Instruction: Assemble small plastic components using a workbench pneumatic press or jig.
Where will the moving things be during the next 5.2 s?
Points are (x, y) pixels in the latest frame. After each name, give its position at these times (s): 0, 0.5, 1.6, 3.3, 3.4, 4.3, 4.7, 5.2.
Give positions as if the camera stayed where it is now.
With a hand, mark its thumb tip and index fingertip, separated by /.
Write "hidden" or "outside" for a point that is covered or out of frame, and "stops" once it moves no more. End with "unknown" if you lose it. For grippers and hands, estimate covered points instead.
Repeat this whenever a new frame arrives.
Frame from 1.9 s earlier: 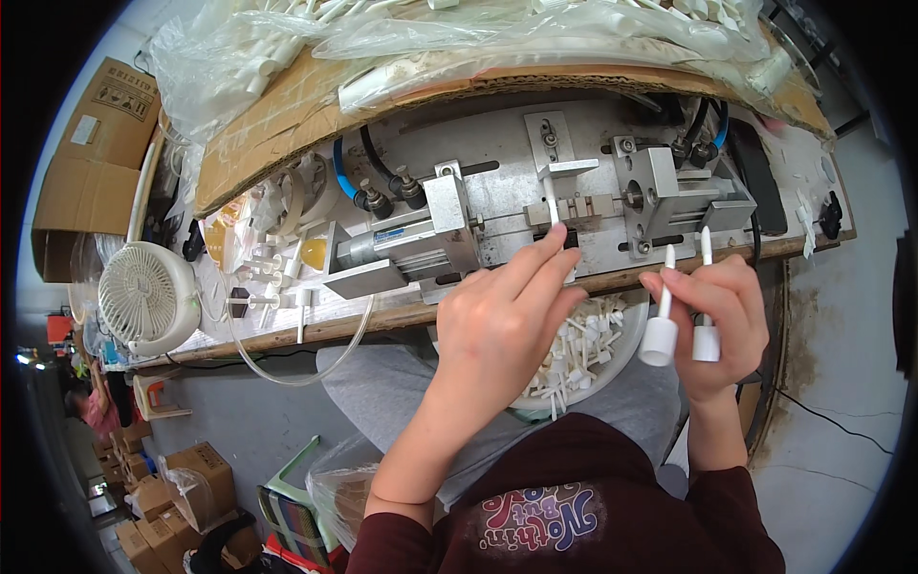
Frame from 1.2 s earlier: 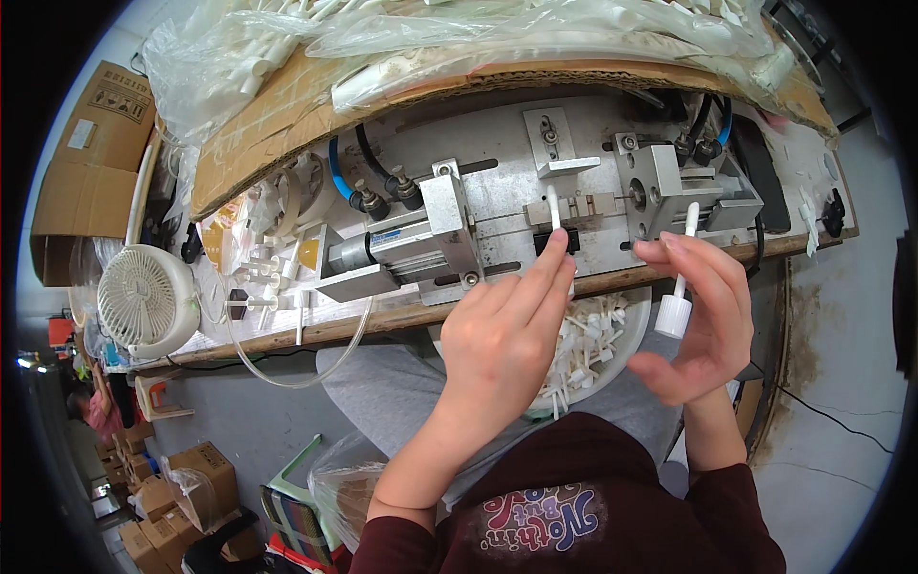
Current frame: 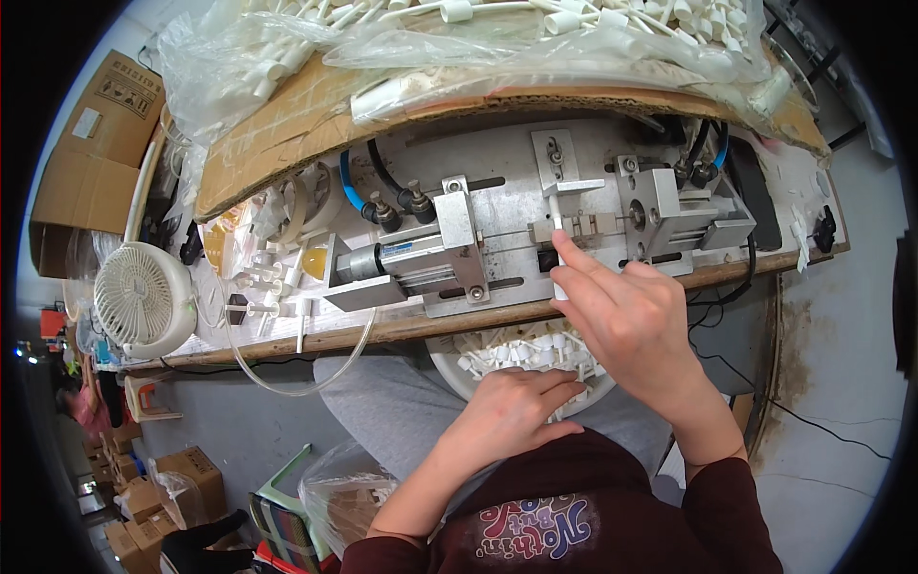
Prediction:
white plastic applicator cap: (556, 227) (561, 270) hidden hidden hidden hidden hidden hidden
white plastic applicator cap: hidden hidden hidden (684, 274) (683, 275) (563, 236) (557, 222) hidden
white plastic applicator cap: hidden hidden hidden (722, 297) (723, 298) (690, 333) (688, 333) (586, 295)
bunch of white plastic applicator caps: hidden hidden outside (730, 301) (730, 302) (710, 326) (671, 352) (642, 346)
left hand: (575, 422)/(577, 391) (573, 428)/(575, 402) (590, 449)/(602, 394) (569, 301)/(567, 268) (569, 302)/(568, 269) (566, 315)/(577, 279) (562, 303)/(572, 270) (588, 359)/(604, 318)
right hand: (580, 304)/(579, 287) outside outside (696, 267)/(676, 230) (696, 267)/(675, 230) (659, 282)/(655, 257) (652, 290)/(665, 254) (645, 281)/(655, 239)

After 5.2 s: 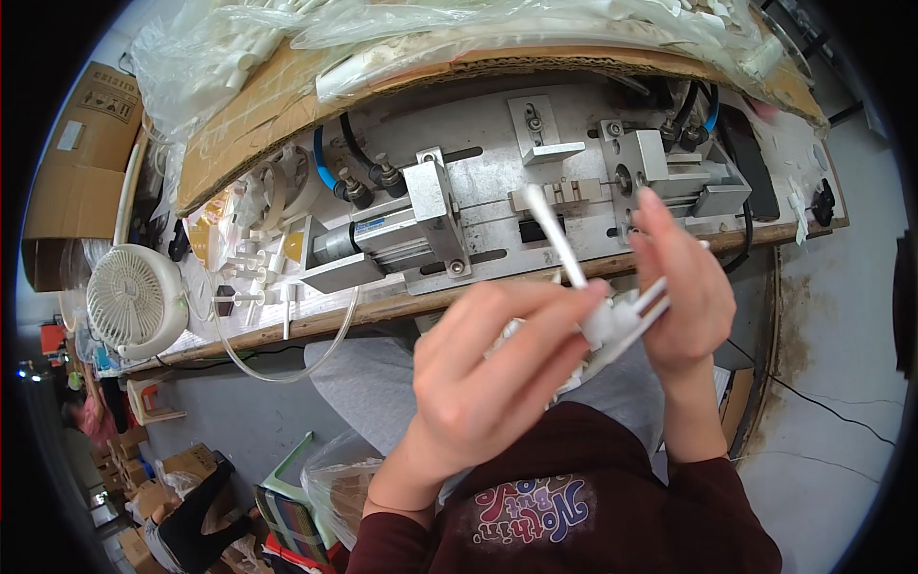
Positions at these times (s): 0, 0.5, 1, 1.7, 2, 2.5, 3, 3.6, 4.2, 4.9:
white plastic applicator cap: (568, 265) (542, 201) (539, 193) hidden hidden hidden hidden hidden hidden hidden
bunch of white plastic applicator caps: (631, 319) (682, 327) (667, 322) (698, 294) hidden hidden hidden hidden hidden hidden
white plastic applicator cap: hidden hidden hidden (702, 295) (707, 294) (540, 236) (542, 194) (539, 190) hidden hidden
white plastic applicator cap: hidden hidden hidden hidden hidden hidden hidden hidden (570, 248) (539, 192)
white plastic applicator cap: hidden hidden hidden hidden hidden hidden hidden hidden (619, 210) (705, 223)
white plastic applicator cap: hidden hidden hidden hidden hidden hidden hidden hidden (666, 202) (750, 284)
left hand: (574, 333)/(587, 289) (552, 282)/(560, 242) (549, 284)/(551, 238) (552, 276)/(557, 242) (567, 284)/(568, 245) (551, 301)/(546, 258) (558, 271)/(561, 238) (556, 273)/(559, 241) (572, 327)/(571, 279) (555, 275)/(553, 242)
right hand: (632, 250)/(641, 205) (672, 246)/(665, 215) (658, 250)/(653, 211) (702, 269)/(652, 258) (739, 247)/(639, 214) (655, 21)/(657, 8) outside outside (609, 207)/(589, 194) (683, 224)/(685, 175)

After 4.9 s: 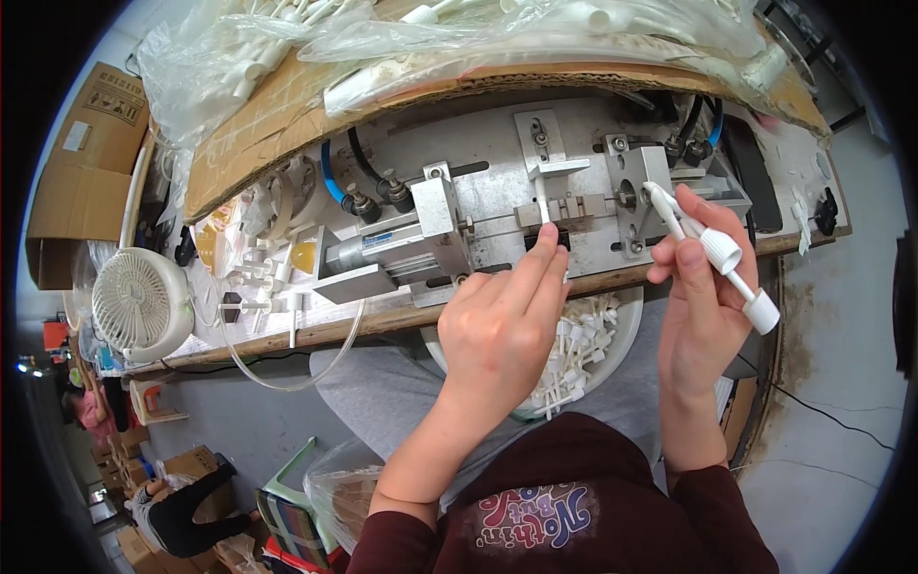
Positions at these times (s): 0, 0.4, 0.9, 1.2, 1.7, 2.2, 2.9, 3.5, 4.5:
white plastic applicator cap: (544, 208) (545, 264) hidden hidden hidden hidden hidden hidden hidden
white plastic applicator cap: hidden (623, 247) (545, 211) (545, 209) hidden hidden hidden hidden hidden
white plastic applicator cap: (706, 238) (618, 270) (666, 273) (635, 295) (585, 307) (545, 213) (553, 253) hidden hidden
white plastic applicator cap: (749, 298) (675, 319) (696, 348) (652, 370) (630, 395) (702, 336) (607, 267) (541, 210) hidden
white plastic applicator cap: hidden hidden hidden hidden hidden hidden hidden (432, 13) (549, 228)
left hand: (559, 288)/(556, 256) (604, 319)/(613, 282) (560, 293)/(564, 259) (564, 299)/(562, 255) (590, 373)/(575, 295) (556, 292)/(559, 255) (442, 97)/(427, 62) (433, 17)/outside (558, 305)/(562, 269)
right hand: (685, 240)/(687, 191) (605, 294)/(608, 239) (640, 283)/(657, 229) (609, 298)/(630, 245) (583, 330)/(575, 280) (636, 306)/(647, 237) (597, 318)/(609, 283) (556, 294)/(554, 266) (525, 14)/outside

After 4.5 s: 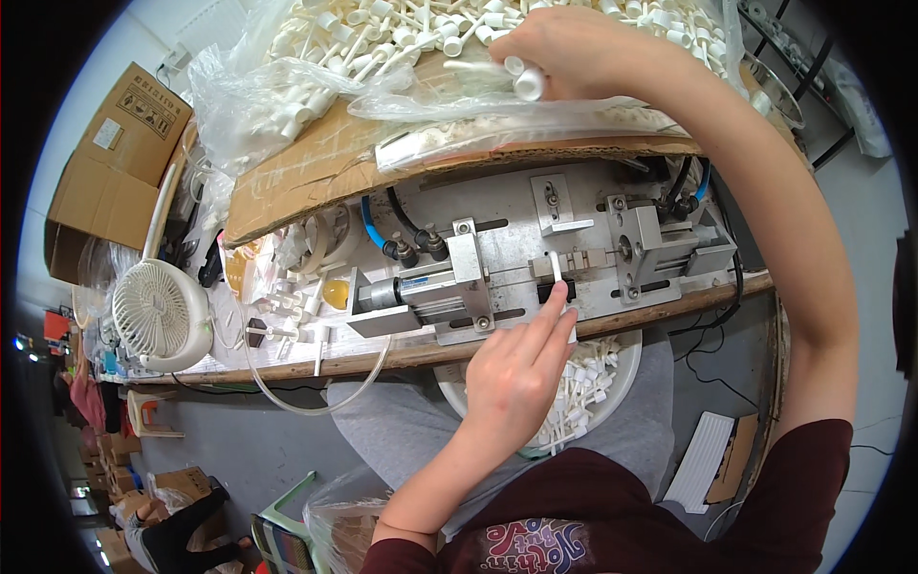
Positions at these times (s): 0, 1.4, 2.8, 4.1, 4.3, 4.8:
white plastic applicator cap: hidden (636, 332) (557, 281) hidden hidden hidden
white plastic applicator cap: hidden (661, 318) (634, 336) (553, 322) hidden hidden
white plastic applicator cap: hidden (687, 333) (664, 375) (566, 306) (555, 273) (551, 293)
left hand: (564, 345)/(569, 314) (560, 334)/(566, 307) (603, 369)/(598, 320) (549, 390)/(551, 371) (557, 409)/(555, 400) (548, 425)/(545, 418)
right hand: (543, 85)/(529, 69) (623, 318)/(619, 323) (622, 349)/(628, 326) (589, 348)/(586, 328) (579, 330)/(575, 317) (576, 216)/(582, 176)

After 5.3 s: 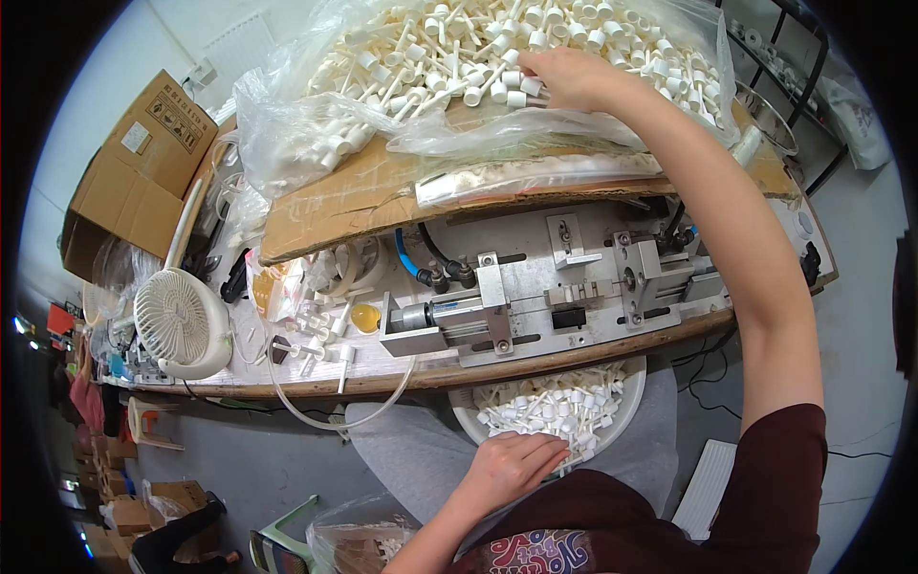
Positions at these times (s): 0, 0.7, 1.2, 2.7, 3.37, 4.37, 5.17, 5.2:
bunch of white plastic applicator caps: (525, 83) (662, 80) (660, 304) (671, 354) (630, 387) hidden hidden hidden
white plastic applicator cap: hidden hidden (591, 372) (566, 292) hidden hidden hidden hidden
white plastic applicator cap: hidden hidden hidden (660, 331) (593, 334) (571, 341) hidden hidden
white plastic applicator cap: hidden hidden hidden hidden hidden (605, 363) (567, 287) (567, 286)
left hand: (562, 456)/(562, 447) (560, 405)/(557, 381) (586, 420)/(595, 377) (575, 352)/(580, 328) (595, 379)/(590, 338) (600, 406)/(610, 370) (571, 354)/(574, 327) (571, 354)/(574, 327)
right hand: (553, 110)/(534, 81) (603, 92)/(602, 78) (632, 308)/(627, 299) (625, 358)/(670, 333) (620, 373)/(618, 341) (622, 357)/(624, 322) (619, 371)/(626, 340) (616, 370)/(619, 340)

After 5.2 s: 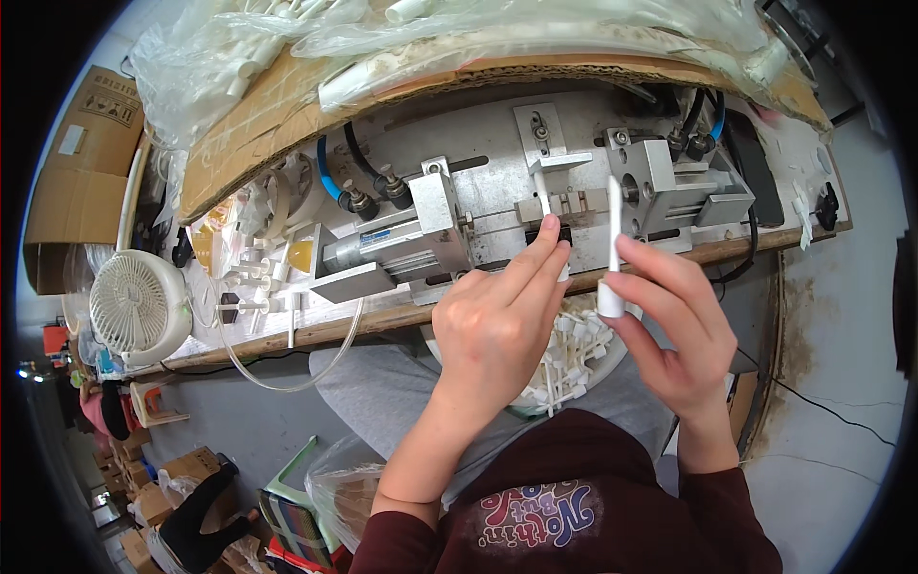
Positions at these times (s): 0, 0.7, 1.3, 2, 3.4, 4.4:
white plastic applicator cap: (612, 261) (545, 233) hidden hidden hidden hidden
white plastic applicator cap: hidden hidden hidden hidden (424, 21) (589, 98)
white basin of plastic parts: (562, 352) (562, 352) (541, 340) (538, 334) (545, 340) (545, 340)
left hand: (554, 286)/(557, 251) (568, 384)/(574, 363) (445, 305)/(435, 292) (438, 321)/(424, 311) (516, 397)/(530, 367) (619, 194)/(606, 90)
right hand: (612, 312)/(618, 276) (569, 279)/(570, 261) (544, 375)/(508, 365) (519, 306)/(521, 274) (475, 10)/outside (619, 121)/(568, 78)

